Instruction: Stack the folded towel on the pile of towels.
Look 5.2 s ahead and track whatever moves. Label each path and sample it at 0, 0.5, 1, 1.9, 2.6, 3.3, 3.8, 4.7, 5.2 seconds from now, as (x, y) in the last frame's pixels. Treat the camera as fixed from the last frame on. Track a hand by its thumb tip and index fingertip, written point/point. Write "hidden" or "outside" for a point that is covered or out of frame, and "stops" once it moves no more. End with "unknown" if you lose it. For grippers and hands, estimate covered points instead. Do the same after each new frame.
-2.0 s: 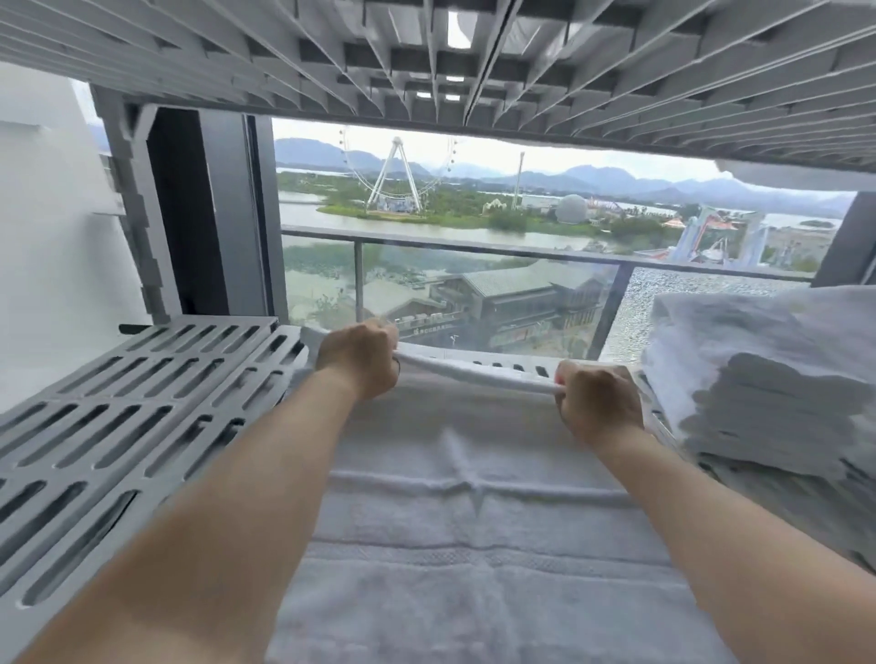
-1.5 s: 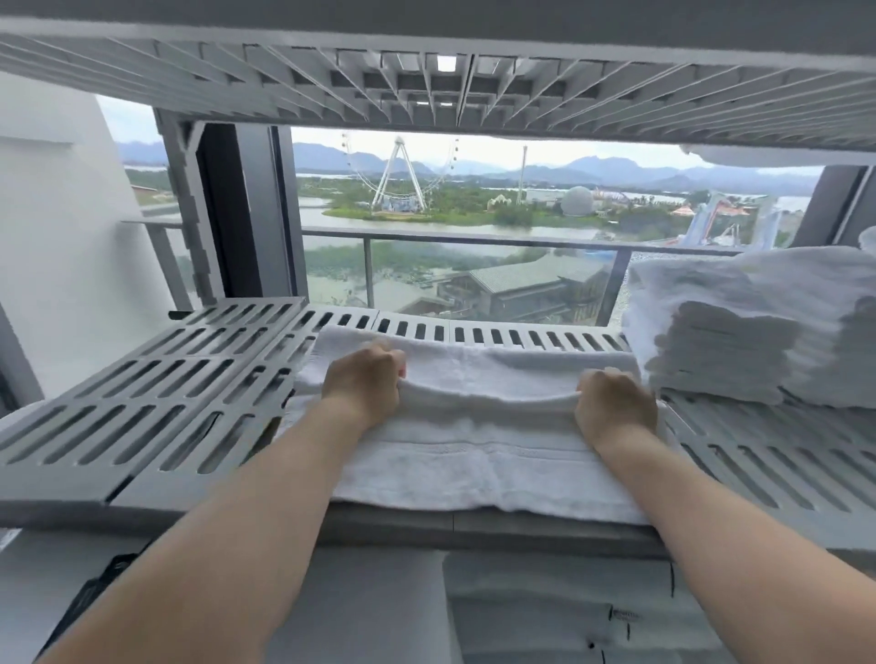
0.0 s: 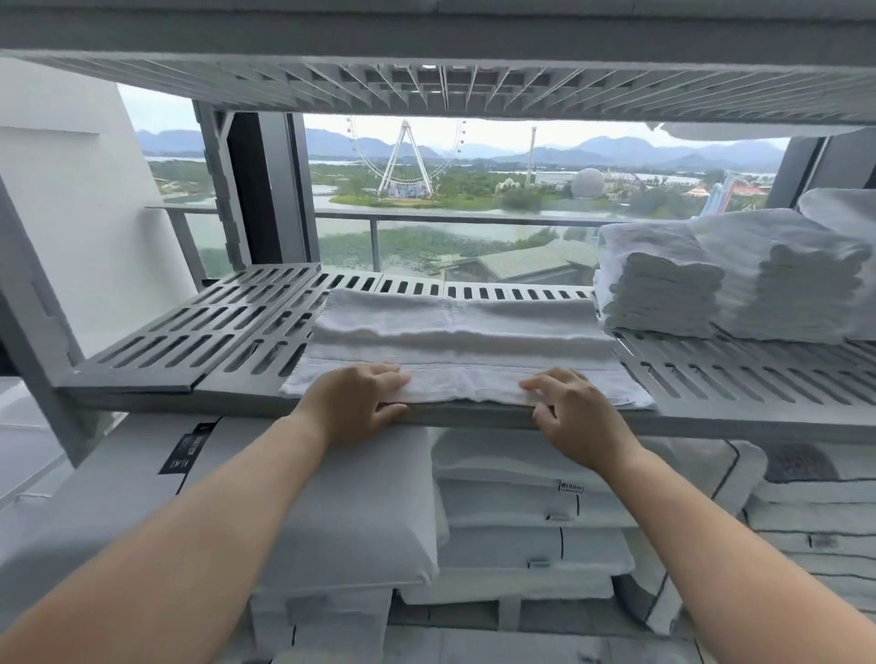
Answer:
white towel: (463, 350) (469, 346) (463, 308) (462, 325) (472, 321) (447, 312) (375, 315) (390, 301) (397, 303)
left hand: (402, 406)/(407, 373) (366, 336)/(377, 341) (378, 264)/(391, 267) (476, 300)/(482, 308) (492, 306)/(466, 306) (401, 296)/(386, 296) (324, 267)/(343, 294) (365, 259)/(368, 264) (371, 287)/(376, 294)
right hand: (537, 406)/(523, 384) (534, 403)/(536, 386) (559, 274)/(550, 278) (542, 309)/(578, 312) (562, 301)/(569, 313) (488, 220)/(493, 220) (362, 273)/(366, 270) (328, 299)/(330, 305) (354, 301)/(360, 315)

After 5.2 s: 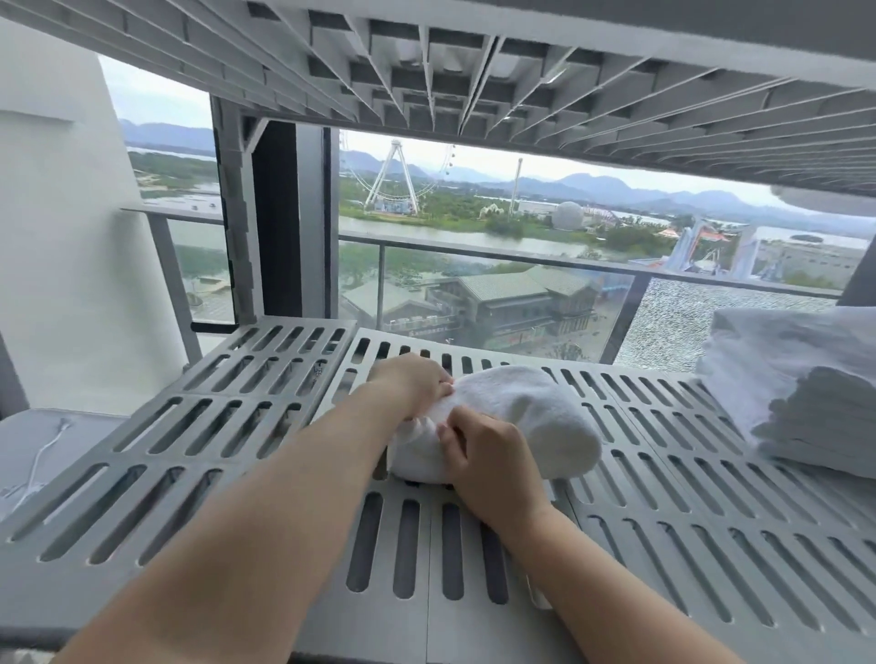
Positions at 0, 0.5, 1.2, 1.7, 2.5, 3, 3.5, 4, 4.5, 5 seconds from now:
white towel: (500, 418) (575, 483) (620, 526) (704, 477) outside outside outside outside outside outside
left hand: (450, 382)/(449, 386) (492, 458)/(484, 417) (565, 535)/(548, 478) (645, 489)/(654, 425) outside outside outside outside outside outside
right hand: (449, 423)/(459, 448) (620, 473)/(596, 447) (656, 559)/(651, 514) (741, 539)/(745, 476) outside outside outside outside outside outside

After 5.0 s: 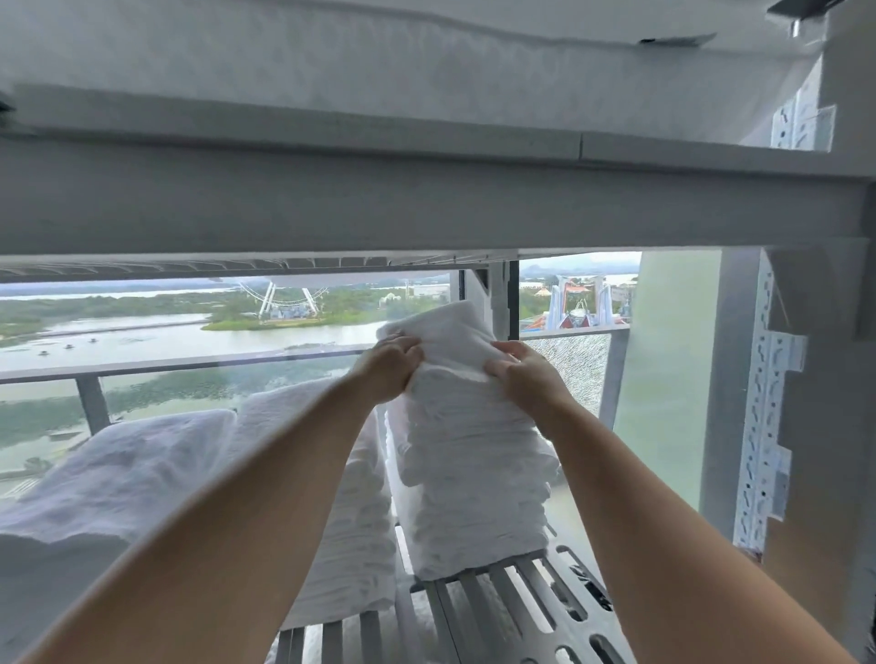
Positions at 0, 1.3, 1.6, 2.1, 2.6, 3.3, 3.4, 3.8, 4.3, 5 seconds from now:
white towel: (445, 340) (464, 339) stops
medium stack of white towels: (328, 500) (328, 500) (328, 500) (328, 500) (328, 500) (306, 487) (309, 490) (336, 484) (339, 470) (353, 485)
short stack of white towels: (103, 527) (103, 527) (103, 527) (103, 527) (103, 527) (103, 527) (103, 527) (103, 527) (103, 527) (136, 523)
left hand: (416, 346)/(419, 345) (425, 369)/(433, 377) (399, 324)/(410, 349) (417, 340)/(432, 353) (429, 342)/(446, 356) (251, 427)/(252, 440) (270, 440)/(269, 465) (305, 441)/(310, 484) (297, 425)/(312, 456) (65, 472)/(132, 490)
right hand: (489, 365)/(487, 344) (506, 378)/(491, 386) (509, 384)/(508, 395) (446, 442)/(470, 378) (434, 448)/(465, 392) (285, 605)/(268, 501) (288, 604)/(271, 490) (302, 583)/(325, 473) (262, 536)/(309, 458) outside/(62, 515)

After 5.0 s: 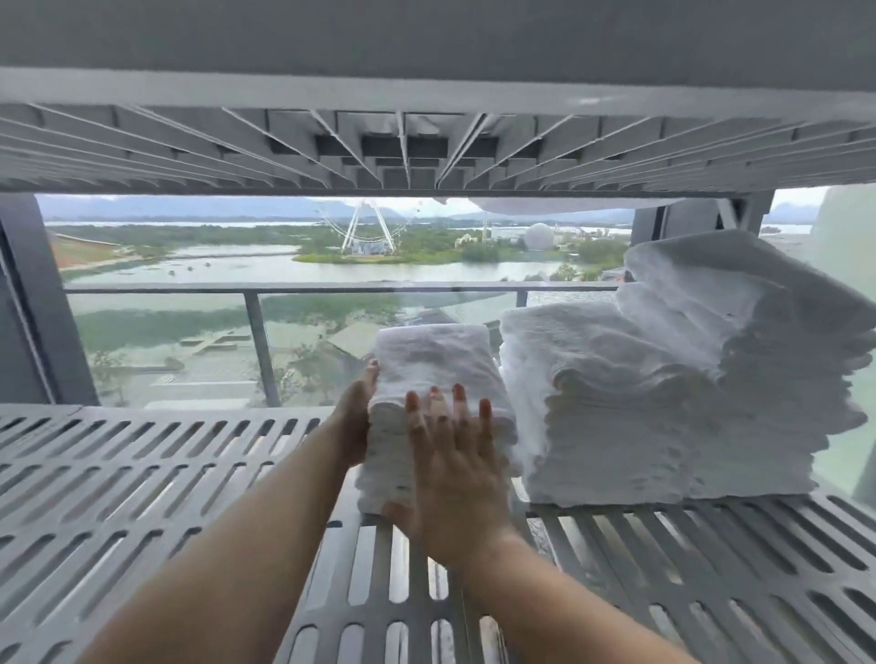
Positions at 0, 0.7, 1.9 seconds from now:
short stack of white towels: (435, 411) (453, 410) (454, 408)
left hand: (381, 362)/(421, 384) (397, 374)/(402, 353) (407, 363)/(415, 332)
right hand: (380, 500)/(420, 394) (432, 486)/(435, 409) (398, 468)/(431, 393)

